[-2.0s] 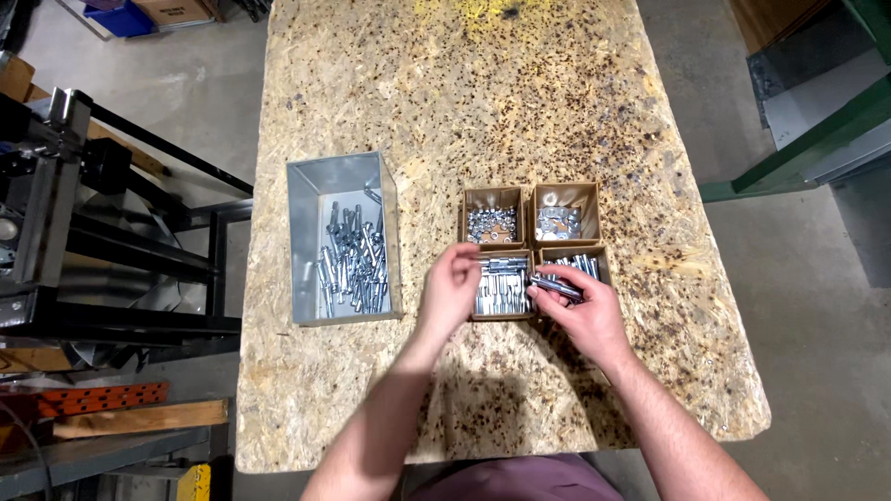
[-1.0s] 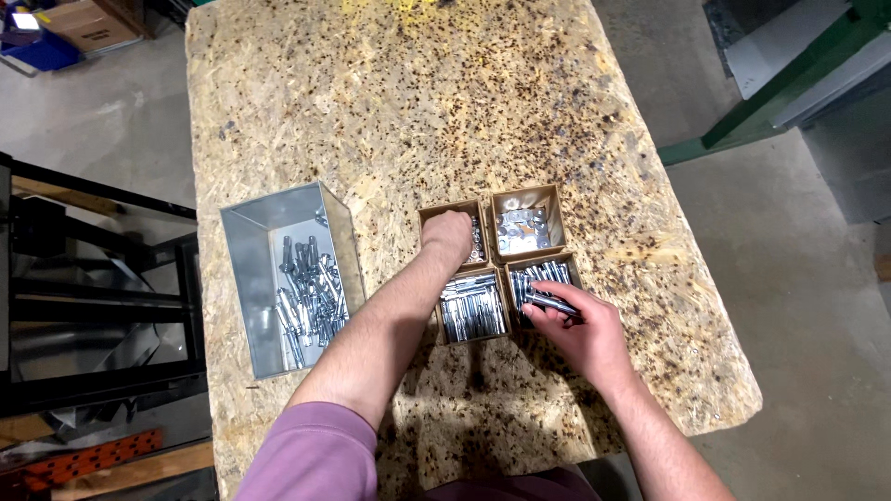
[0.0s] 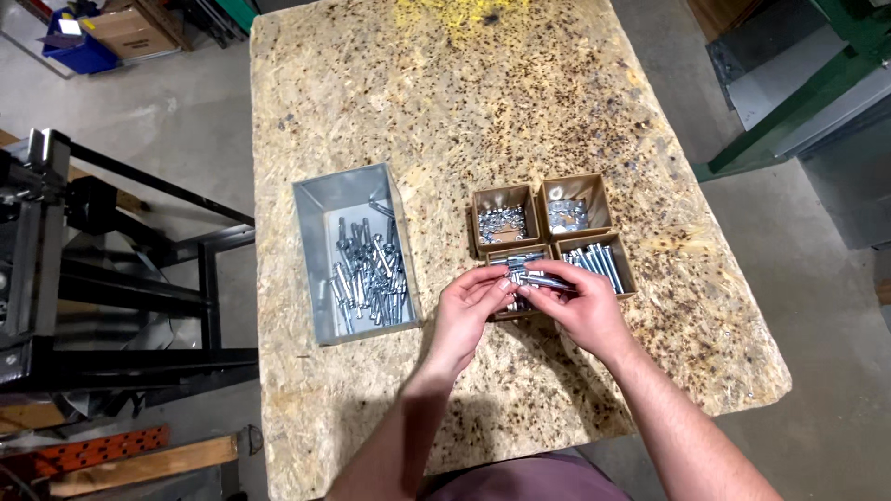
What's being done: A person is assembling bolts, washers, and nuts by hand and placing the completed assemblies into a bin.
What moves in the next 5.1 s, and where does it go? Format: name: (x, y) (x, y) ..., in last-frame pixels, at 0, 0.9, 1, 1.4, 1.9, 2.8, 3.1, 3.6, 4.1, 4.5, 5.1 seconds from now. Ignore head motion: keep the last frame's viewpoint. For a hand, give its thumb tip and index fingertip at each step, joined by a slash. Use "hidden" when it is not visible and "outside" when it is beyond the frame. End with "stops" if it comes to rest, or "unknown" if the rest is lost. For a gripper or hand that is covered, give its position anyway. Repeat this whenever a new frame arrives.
steel bolt with sleeve: (544, 281) (526, 290) (527, 286) (537, 282) (549, 283) (571, 283) (573, 282) (556, 291) (541, 296) (524, 308) (475, 316)
small steel nut: (514, 278) (502, 286) (503, 283) (515, 280) (526, 278) (548, 282) (550, 280) (535, 290) (523, 294) (502, 304) (455, 313)
left hand: (507, 284)/(504, 267) (498, 291)/(490, 268) (497, 284)/(493, 274) (510, 284)/(506, 278) (523, 277)/(521, 281) (541, 286)/(540, 285) (541, 289)/(539, 289) (534, 302)/(528, 289) (515, 297)/(518, 297) (497, 317)/(493, 305) (456, 321)/(457, 309)
right hand: (523, 292)/(527, 263) (510, 302)/(506, 276) (513, 299)/(509, 276) (521, 294)/(519, 272) (534, 296)/(534, 271) (554, 296)/(553, 269) (557, 298)/(555, 271) (547, 303)/(543, 283) (532, 310)/(531, 287) (503, 319)/(499, 290) (457, 334)/(455, 304)

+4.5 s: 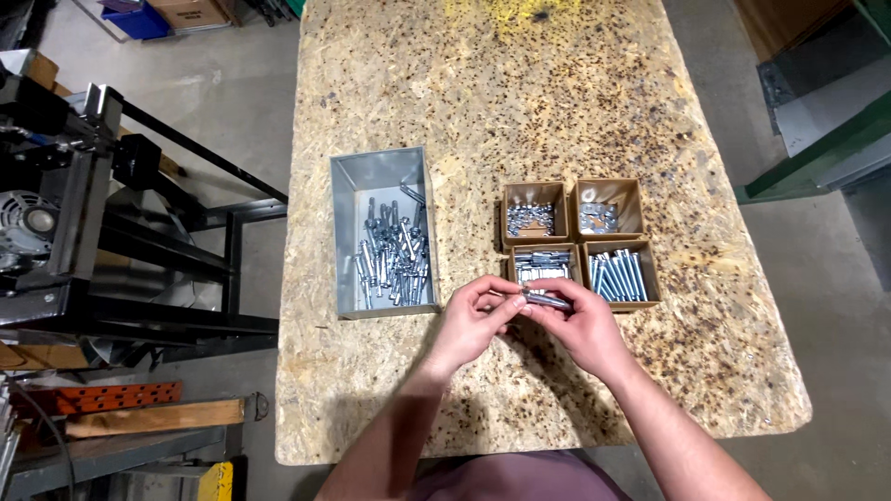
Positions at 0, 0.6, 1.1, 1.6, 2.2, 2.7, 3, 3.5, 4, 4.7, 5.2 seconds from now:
steel bolt with sleeve: (547, 301) (496, 304) (390, 275) (404, 245) (407, 247) hidden hidden hidden hidden hidden hidden
small steel nut: (525, 295) (476, 298) hidden hidden hidden hidden hidden hidden hidden hidden hidden
long threaded steel bolt: hidden hidden hidden hidden hidden hidden hidden hidden (607, 269) (620, 278) (571, 284)
steel anchor sleeve: hidden hidden hidden hidden hidden hidden hidden hidden hidden (552, 263) (510, 281)
left hand: (518, 306)/(515, 295) (477, 306)/(479, 296) (401, 284)/(392, 267) (404, 263)/(402, 250) (411, 272)/(411, 262) (423, 302)/(427, 290) (447, 336)/(450, 324) (511, 329)/(511, 316) (564, 288)/(561, 271) (556, 287)/(552, 261) (496, 288)/(493, 274)
right hand: (524, 309)/(523, 280) (477, 319)/(478, 289) (491, 310)/(506, 277) (511, 316)/(518, 295) (602, 288)/(606, 279) (608, 285)/(607, 265) (598, 295)/(604, 267) (596, 294)/(607, 267) (606, 283)/(610, 273) (636, 287)/(642, 274) (590, 291)/(593, 278)

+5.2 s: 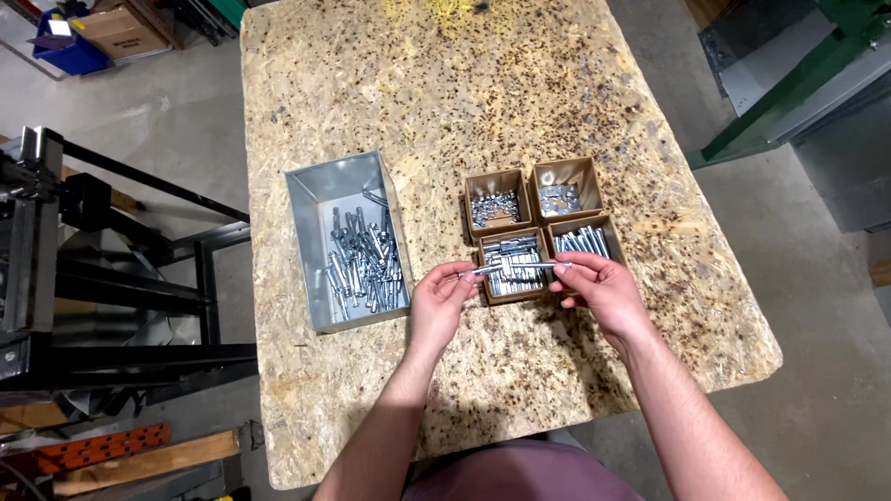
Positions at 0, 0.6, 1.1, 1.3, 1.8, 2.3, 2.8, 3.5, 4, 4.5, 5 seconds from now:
long threaded steel bolt: (540, 264) (513, 269) (507, 271) (521, 265) (583, 260) (605, 259) (608, 267) (556, 254) (519, 263) (523, 270) (532, 276)
small flat washer: hidden hidden hidden hidden hidden hidden hidden (521, 246) (504, 259) (508, 268) (514, 271)
left hand: (468, 278)/(464, 265) (476, 281)/(468, 265) (506, 275)/(492, 255) (521, 270)/(508, 250) (563, 197)/(566, 189) (548, 195)/(551, 206) (547, 194)/(551, 201) (517, 239)/(512, 228) (506, 268)/(500, 255) (502, 280)/(503, 271) (495, 280)/(509, 275)
right hand: (559, 268)/(561, 256) (530, 272)/(528, 261) (526, 269)/(509, 284) (536, 267)/(521, 281) (585, 253)/(573, 264) (609, 250)/(590, 262) (614, 251)/(590, 261) (565, 247)/(554, 246) (528, 261)/(519, 256) (517, 269)/(509, 258) (512, 280)/(514, 258)

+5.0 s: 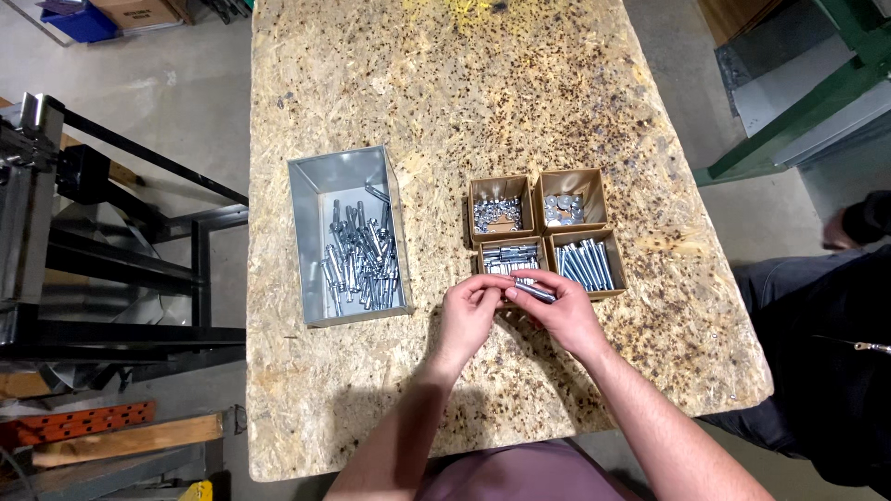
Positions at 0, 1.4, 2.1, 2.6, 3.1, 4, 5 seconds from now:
long threaded steel bolt: (532, 289) (556, 272) (533, 273) (505, 286) (497, 292) (510, 292) (524, 288)
small steel nut: hidden hidden (503, 252) (482, 280) (476, 286) (488, 286) (503, 283)
left hand: (493, 290)/(508, 286) (495, 214)/(498, 217) (500, 260)/(499, 249) (478, 279)/(479, 269) (474, 289)/(473, 278) (478, 283)/(479, 287) (494, 285)/(494, 287)
right hand: (511, 292)/(514, 270) (538, 272)/(544, 247) (514, 276)/(522, 249) (486, 290)/(492, 262) (479, 300)/(482, 275) (492, 301)/(494, 276) (509, 300)/(508, 274)

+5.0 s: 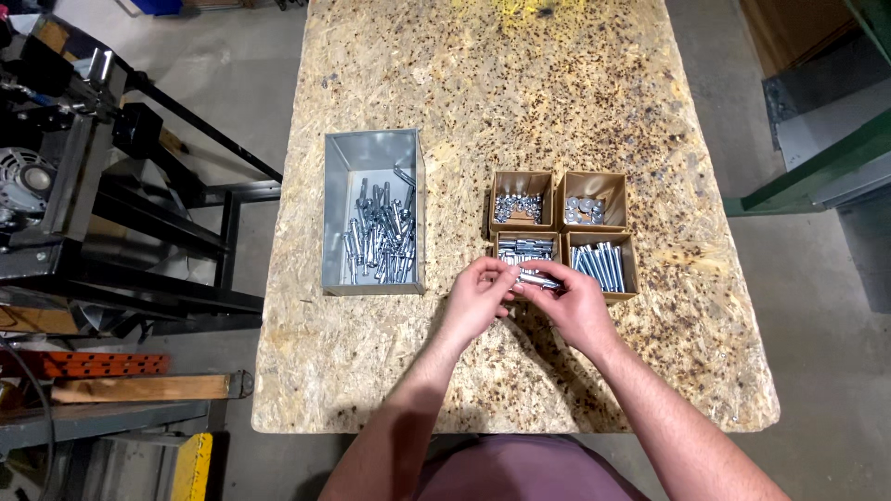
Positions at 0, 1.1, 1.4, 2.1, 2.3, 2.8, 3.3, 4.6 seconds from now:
long threaded steel bolt: (537, 278) (545, 267) (535, 266) (500, 267) (485, 267) (458, 277) (425, 281) (380, 220)
small steel nut: (517, 271) (522, 261) (515, 259) (484, 260) (472, 261) (441, 269) (419, 273) hidden
left hand: (508, 272)/(508, 275) (519, 265)/(517, 256) (507, 263)/(506, 264) (476, 258)/(479, 268) (464, 256)/(467, 268) (436, 264)/(441, 261) (415, 284)/(420, 271) (393, 228)/(388, 218)
right hand: (521, 288)/(523, 263) (525, 275)/(528, 251) (517, 275)/(519, 252) (484, 273)/(490, 251) (475, 274)/(474, 257) (436, 277)/(443, 254) (427, 275)/(428, 284) (540, 353)/(537, 348)

